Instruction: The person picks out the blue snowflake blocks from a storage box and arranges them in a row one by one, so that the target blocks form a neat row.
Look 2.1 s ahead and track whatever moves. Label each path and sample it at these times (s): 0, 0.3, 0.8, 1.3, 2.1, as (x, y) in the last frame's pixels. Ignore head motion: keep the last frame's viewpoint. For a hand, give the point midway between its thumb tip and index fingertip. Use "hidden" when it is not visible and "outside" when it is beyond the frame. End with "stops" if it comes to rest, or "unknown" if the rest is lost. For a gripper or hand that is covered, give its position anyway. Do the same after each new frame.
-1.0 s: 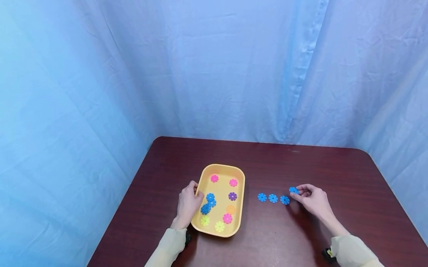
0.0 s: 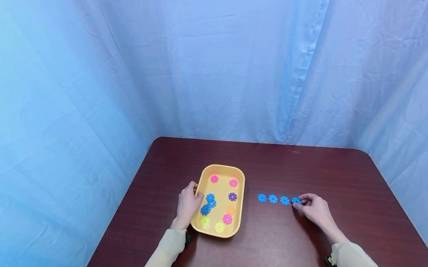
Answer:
right hand: (298, 200) (298, 201) (298, 198) (289, 185) (255, 170)

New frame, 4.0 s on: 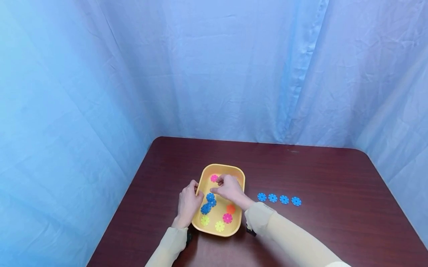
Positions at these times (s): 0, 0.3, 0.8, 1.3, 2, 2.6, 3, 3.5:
blue snowflake block: (210, 197) (210, 197) (210, 197) (210, 197) (210, 197) (213, 195) (216, 190) (219, 184)
right hand: (217, 185) (215, 190) (213, 197) (212, 197) (214, 198) (216, 194) (218, 190) (221, 184)

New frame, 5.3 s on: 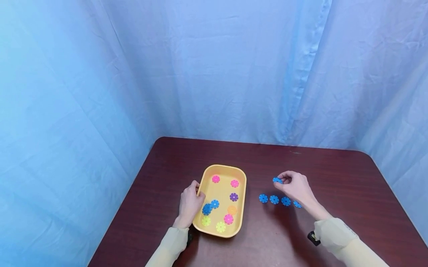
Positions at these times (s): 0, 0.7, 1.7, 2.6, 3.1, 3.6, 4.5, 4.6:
blue snowflake block: (278, 180) (296, 192) (310, 202) stops
right hand: (278, 181) (297, 191) (310, 201) (310, 202) (310, 199) (305, 191) (278, 174) (273, 172)

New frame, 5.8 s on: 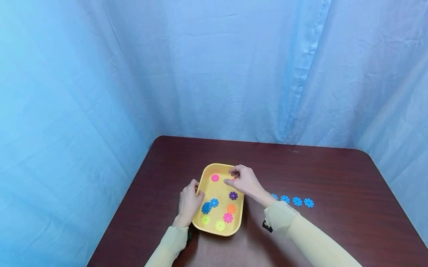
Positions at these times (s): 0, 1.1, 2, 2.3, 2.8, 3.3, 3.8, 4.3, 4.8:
blue snowflake block: (207, 207) (207, 207) (207, 207) (206, 207) (207, 208) (210, 200) (215, 194) (223, 185) (232, 181)
right hand: (231, 176) (216, 192) (210, 206) (209, 208) (211, 209) (214, 201) (218, 194) (226, 186) (235, 182)

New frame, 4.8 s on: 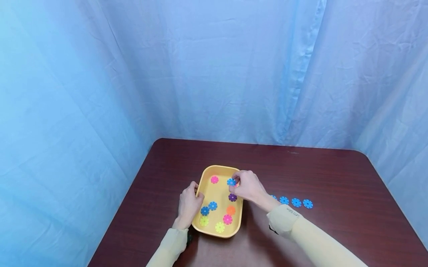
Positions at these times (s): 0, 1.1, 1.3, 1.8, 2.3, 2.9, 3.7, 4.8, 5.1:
blue snowflake block: (231, 182) (273, 175) (283, 175) (300, 180) (311, 186) (318, 196) (320, 203) (317, 206) (317, 206)
right hand: (234, 183) (275, 175) (284, 176) (302, 180) (312, 187) (319, 197) (321, 203) (318, 193) (311, 187)

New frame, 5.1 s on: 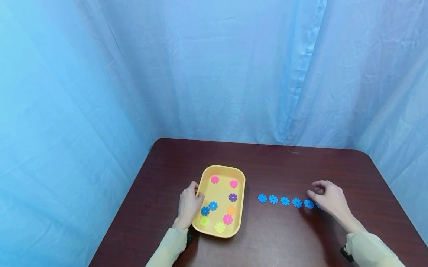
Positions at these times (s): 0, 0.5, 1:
right hand: (312, 187) (291, 175) (266, 168)

